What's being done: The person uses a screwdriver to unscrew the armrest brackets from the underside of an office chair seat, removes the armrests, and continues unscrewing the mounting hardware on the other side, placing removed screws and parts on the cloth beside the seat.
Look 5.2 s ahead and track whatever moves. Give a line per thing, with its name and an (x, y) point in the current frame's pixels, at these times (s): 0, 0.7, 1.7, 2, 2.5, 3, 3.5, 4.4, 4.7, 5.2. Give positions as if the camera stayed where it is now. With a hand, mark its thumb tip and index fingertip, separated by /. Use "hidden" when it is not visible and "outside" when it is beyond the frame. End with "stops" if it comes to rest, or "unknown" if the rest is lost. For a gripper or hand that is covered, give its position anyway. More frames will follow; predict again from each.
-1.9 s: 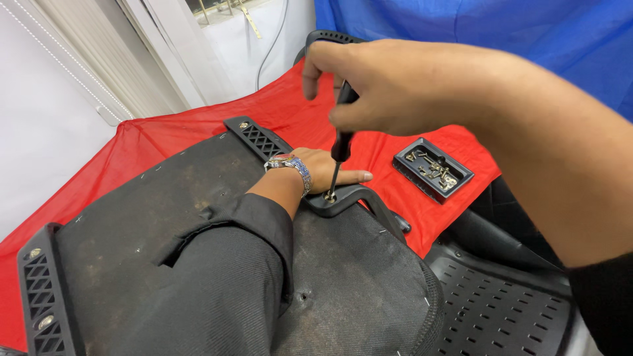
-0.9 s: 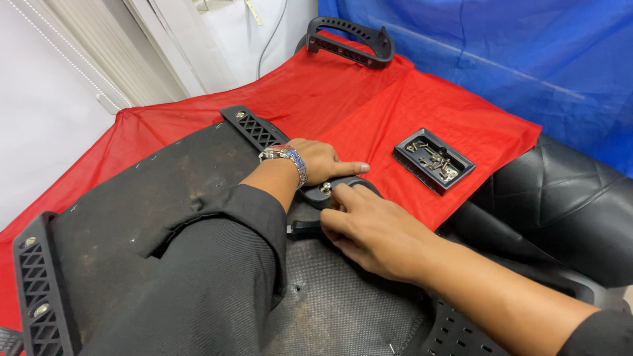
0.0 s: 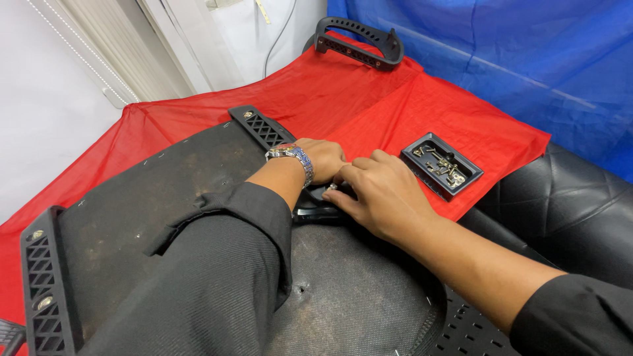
black-handled screwdriver: (309, 214) (309, 214) (309, 214) (309, 214) (309, 214) (354, 247) (383, 164) (362, 146) (306, 128) (291, 122)
brass screw: (332, 187) (358, 157) (407, 173) hidden hidden hidden hidden hidden hidden hidden
left hand: (345, 178)/(333, 180) (370, 175)/(330, 181) (370, 182)/(322, 189) (368, 183)/(321, 189) (368, 183)/(325, 187) (370, 183)/(325, 188) (364, 179)/(329, 186) (366, 173)/(333, 184) (359, 169)/(341, 171) (347, 157)/(330, 173)
right hand: (333, 196)/(347, 183) (364, 147)/(369, 152) (405, 174)/(410, 188) (360, 251)/(367, 229) (326, 246)/(326, 207) (374, 249)/(373, 225) (358, 171)/(352, 181) (341, 151)/(334, 163) (295, 141)/(292, 133) (280, 134)/(293, 147)

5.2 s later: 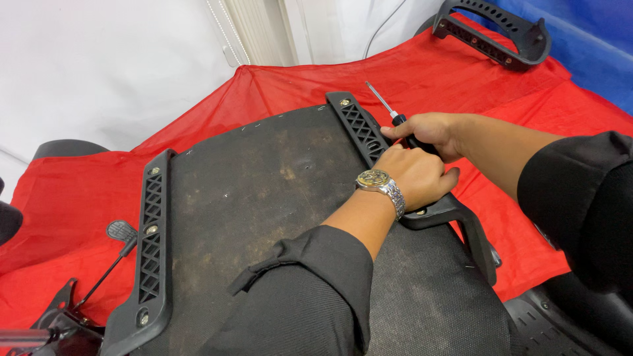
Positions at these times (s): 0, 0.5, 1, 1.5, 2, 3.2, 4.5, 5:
black-handled screwdriver: (400, 122) (397, 127) (394, 133) (404, 139) (400, 154) (357, 29) (345, 32) (344, 33)
left hand: (456, 175)/(427, 186) (439, 159)/(425, 170) (334, 84)/(313, 89) (343, 86)/(306, 103) (340, 88)/(305, 104) (335, 94)/(303, 100) stops
right hand: (380, 131)/(391, 147) (381, 128)/(381, 154) (367, 142)/(378, 153) (371, 145)/(383, 158) (396, 188)/(390, 138) outside outside outside

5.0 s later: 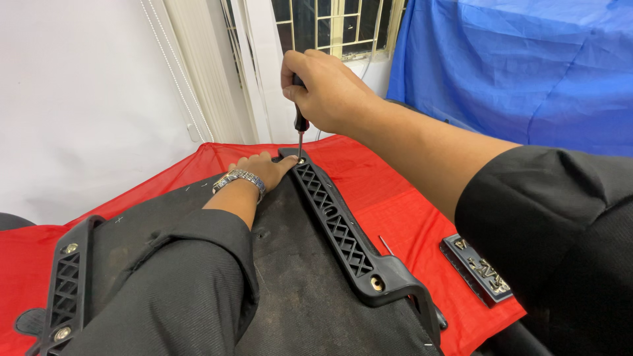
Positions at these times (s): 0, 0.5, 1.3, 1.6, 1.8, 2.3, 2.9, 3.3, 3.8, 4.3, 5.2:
right hand: (287, 93)/(289, 86) (286, 85)/(292, 76) (290, 78)/(303, 76) (273, 92)/(281, 73) (287, 88)/(296, 69) (288, 98)/(296, 76) (287, 94)/(297, 83) (285, 99)/(293, 80) (283, 99)/(290, 79) (277, 98)/(297, 82) (283, 100)/(288, 77)

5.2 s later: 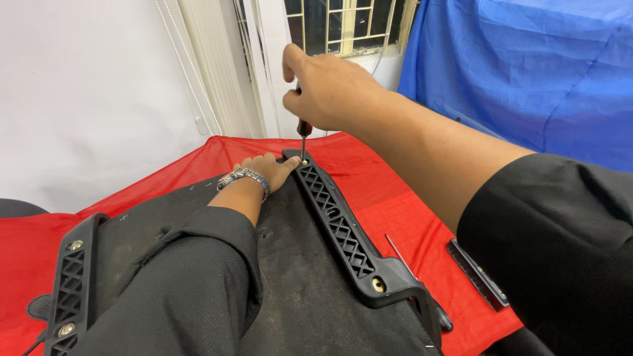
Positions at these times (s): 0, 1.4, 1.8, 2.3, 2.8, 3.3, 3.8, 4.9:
black-handled screwdriver: (304, 126) (303, 124) (303, 122) (308, 126) (309, 127) (307, 128) (303, 131) (324, 142)
right hand: (292, 97)/(298, 74) (299, 101)/(305, 82) (293, 96)/(303, 76) (291, 93)/(302, 74) (302, 102)/(307, 78) (293, 98)/(307, 76) (291, 110)/(296, 83) (310, 113)/(315, 77)

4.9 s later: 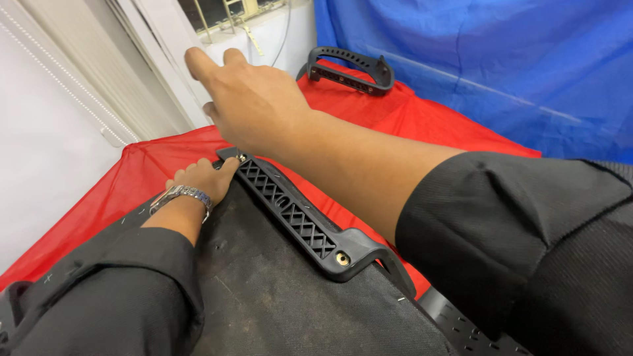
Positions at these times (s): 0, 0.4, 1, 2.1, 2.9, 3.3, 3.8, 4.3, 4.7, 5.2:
black-handled screwdriver: (239, 135) (248, 138) (229, 142) (210, 113) (213, 110) (210, 106) (238, 109) hidden hidden hidden
right hand: (213, 109)/(204, 68) (232, 109)/(247, 84) (189, 93)/(189, 74) (181, 69)/(188, 40) (180, 72)/(205, 51) (203, 89)/(201, 49) (231, 125)/(237, 119) (237, 161)/(244, 151) (229, 159)/(249, 149) (230, 158)/(241, 148)

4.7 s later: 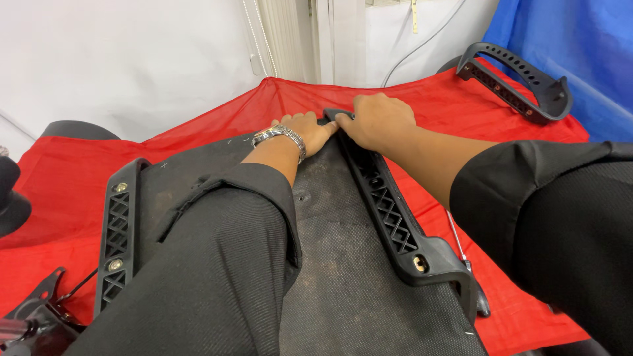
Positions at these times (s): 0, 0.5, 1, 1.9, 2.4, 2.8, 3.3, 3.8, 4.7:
black-handled screwdriver: hidden hidden hidden hidden hidden (518, 276) (580, 268) hidden hidden
black armrest with lattice bracket: (397, 227) (397, 227) (397, 227) (397, 227) (397, 227) (397, 227) (397, 225) (420, 216) (568, 206)
left hand: (338, 124)/(313, 122) (339, 125)/(314, 122) (339, 125)/(315, 123) (338, 125)/(313, 121) (335, 126)/(309, 124) (335, 125)/(308, 123) (337, 124)/(304, 122) (344, 119)/(300, 116) (346, 126)/(299, 113)
right hand: (341, 120)/(363, 117) (342, 120)/(356, 113) (343, 125)/(355, 116) (389, 123)/(404, 132) (547, 229)/(562, 252) (470, 215)/(469, 223) (414, 286)/(429, 235) (453, 276)/(445, 227) (584, 260)/(585, 225)

